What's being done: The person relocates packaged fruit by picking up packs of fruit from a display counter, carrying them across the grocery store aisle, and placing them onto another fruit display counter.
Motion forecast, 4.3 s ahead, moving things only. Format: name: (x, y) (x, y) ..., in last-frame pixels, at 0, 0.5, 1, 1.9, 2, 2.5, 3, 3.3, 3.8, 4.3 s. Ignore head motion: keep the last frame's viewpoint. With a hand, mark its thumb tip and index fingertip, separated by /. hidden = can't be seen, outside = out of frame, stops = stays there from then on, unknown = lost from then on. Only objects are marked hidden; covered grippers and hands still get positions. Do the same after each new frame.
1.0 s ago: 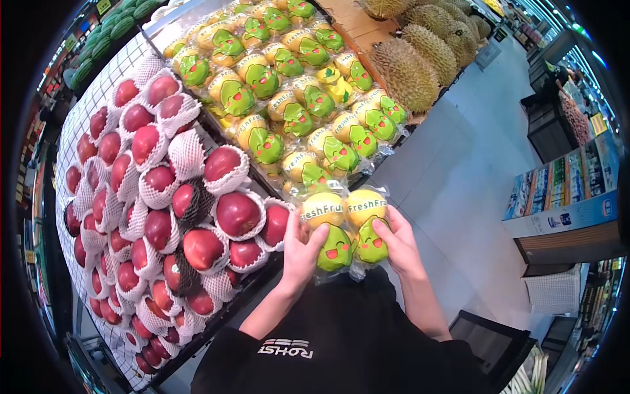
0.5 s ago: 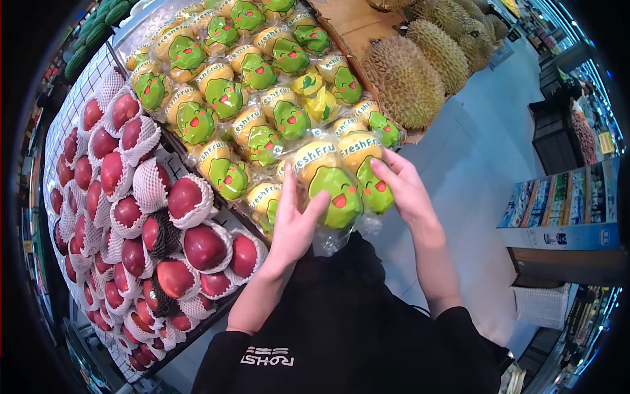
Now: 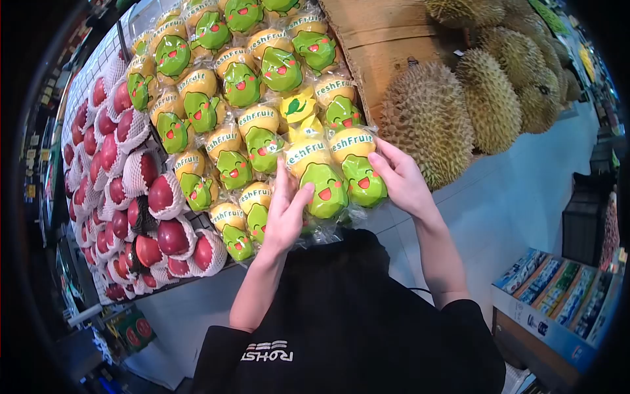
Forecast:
wrapped yellow fruit with green cartoon label: (359, 167) (355, 167) (354, 172) (355, 168) (355, 169) (356, 172) (351, 172) (349, 174) stops
left hand: (311, 185)/(284, 156) (305, 175)/(272, 154) (308, 186)/(283, 159) (335, 214)/(314, 163) (338, 214)/(320, 165) (328, 207)/(306, 159) (316, 213)/(311, 187) (313, 216)/(308, 188) (287, 297)/(294, 274) (288, 313)/(301, 299)
right hand: (371, 154)/(361, 136) (373, 153)/(373, 134) (374, 159)/(374, 139) (356, 183)/(367, 139) (357, 182)/(369, 138) (351, 183)/(375, 136) (348, 186)/(364, 145) (349, 183)/(360, 144) (333, 224)/(346, 191) (276, 279)/(271, 264)

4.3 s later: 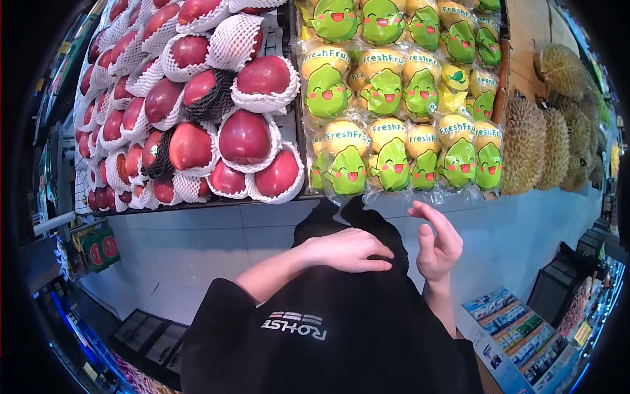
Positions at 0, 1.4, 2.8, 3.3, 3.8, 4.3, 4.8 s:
left hand: (387, 268)/(390, 255) (285, 308)/(281, 303) (111, 277)/(113, 273) (97, 275)/(98, 271) (87, 269)/(88, 266) (69, 235)/(70, 232) (63, 208)/(65, 205)
right hand: (420, 224)/(422, 206) (268, 302)/(265, 289) (109, 273)/(117, 274) (95, 269)/(101, 270) (83, 266)/(90, 268) (67, 230)/(71, 233) (64, 201)/(67, 203)

